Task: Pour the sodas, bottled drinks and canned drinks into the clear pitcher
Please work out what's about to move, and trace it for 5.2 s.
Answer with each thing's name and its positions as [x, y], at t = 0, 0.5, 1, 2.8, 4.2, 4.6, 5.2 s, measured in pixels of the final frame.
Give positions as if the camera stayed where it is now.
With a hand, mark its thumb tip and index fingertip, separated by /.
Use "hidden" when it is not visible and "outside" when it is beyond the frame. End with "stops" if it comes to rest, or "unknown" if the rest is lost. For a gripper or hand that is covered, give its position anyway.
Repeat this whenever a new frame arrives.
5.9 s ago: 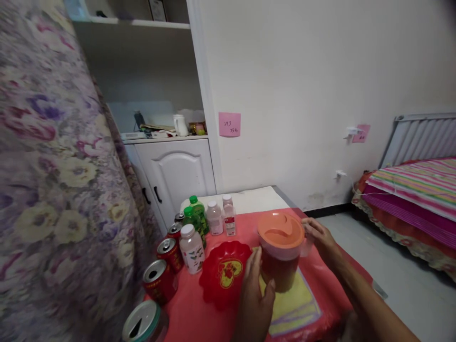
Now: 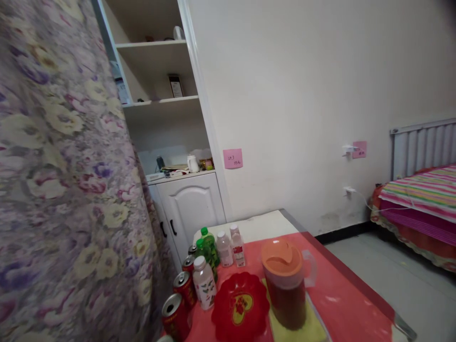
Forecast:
teal drink can: [165, 339] [165, 339] [165, 339] [165, 339] outside outside outside

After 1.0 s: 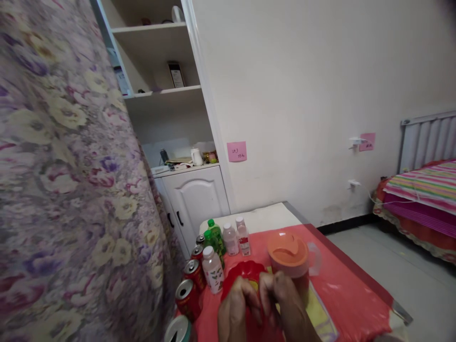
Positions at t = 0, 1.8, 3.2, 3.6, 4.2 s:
teal drink can: [180, 332] [180, 332] outside outside outside
left hand: [233, 282]/[257, 310] [227, 267]/[250, 292] outside/[170, 336] outside/[177, 336] outside
right hand: [268, 274]/[262, 320] [278, 251]/[276, 292] unknown

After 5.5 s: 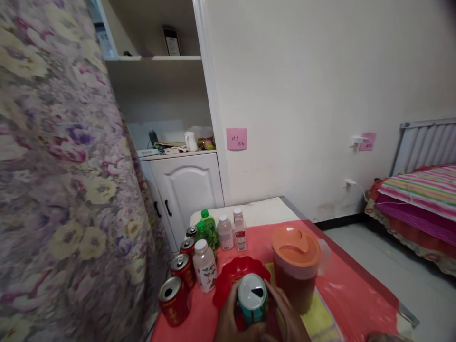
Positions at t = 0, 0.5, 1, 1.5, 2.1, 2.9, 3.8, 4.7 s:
clear pitcher with orange lid: [296, 269] [296, 269] [296, 269] [297, 269] [296, 270] [303, 277] [298, 279] [297, 279]
teal drink can: [253, 299] [244, 290] [246, 265] [250, 275] [249, 275] [249, 280] [245, 280] [243, 280]
left hand: [261, 323]/[250, 280] [252, 308]/[238, 274] [255, 280]/[244, 253] [260, 290]/[248, 263] [259, 292]/[247, 263] [258, 299]/[248, 264] stops
right hand: [258, 333]/[263, 286] [311, 289]/[307, 273] [322, 236]/[318, 239] [320, 239]/[322, 255] [317, 241]/[327, 256] [320, 245]/[334, 263] [309, 245]/[331, 261] [304, 244]/[327, 258]

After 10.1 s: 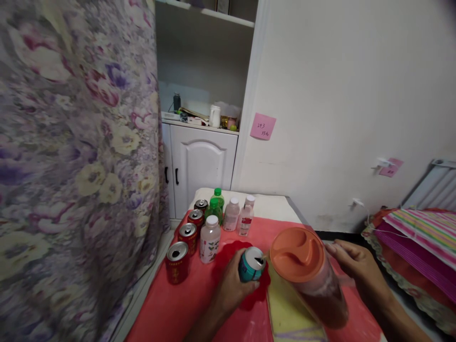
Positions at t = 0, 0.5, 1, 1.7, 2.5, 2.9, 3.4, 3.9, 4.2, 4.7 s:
clear pitcher with orange lid: [308, 276] [307, 276] [306, 276] [305, 277] [294, 277] [303, 270] [301, 262] [305, 265] stops
teal drink can: [251, 264] [251, 265] [251, 265] [251, 265] [248, 261] [244, 256] [247, 256] [252, 260] [254, 265] [256, 271]
left hand: [257, 285]/[254, 250] [257, 285]/[253, 250] [257, 285]/[252, 250] [256, 285]/[254, 250] [255, 280]/[251, 247] [251, 272]/[245, 244] [252, 272]/[245, 245] [258, 278]/[250, 248] [258, 281]/[252, 250] [261, 288]/[254, 254]
right hand: [325, 245]/[346, 263] [325, 245]/[346, 262] [324, 244]/[346, 262] [321, 246]/[344, 263] [319, 250]/[336, 269] [337, 252]/[343, 272] [332, 253]/[336, 270] [337, 255]/[333, 272] [337, 259]/[327, 259] [318, 326]/[315, 310]

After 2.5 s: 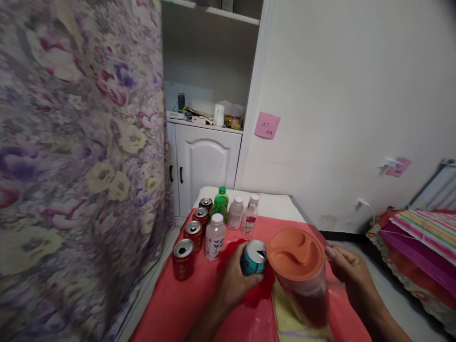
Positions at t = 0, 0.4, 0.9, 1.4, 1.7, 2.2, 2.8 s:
clear pitcher with orange lid: [301, 275] [309, 268] [307, 260] [311, 264] [309, 264] [313, 266] [313, 266]
teal drink can: [254, 258] [250, 253] [251, 254] [257, 257] [259, 262] [261, 267] [270, 287]
left hand: [260, 277]/[256, 245] [256, 269]/[250, 242] [257, 269]/[250, 243] [263, 275]/[255, 246] [264, 278]/[257, 248] [267, 285]/[259, 252] [264, 317]/[268, 268]
right hand: [326, 248]/[343, 268] [343, 251]/[349, 271] [338, 252]/[342, 269] [343, 255]/[339, 271] [343, 258]/[332, 258] [324, 324]/[321, 309] [254, 310]/[269, 271]

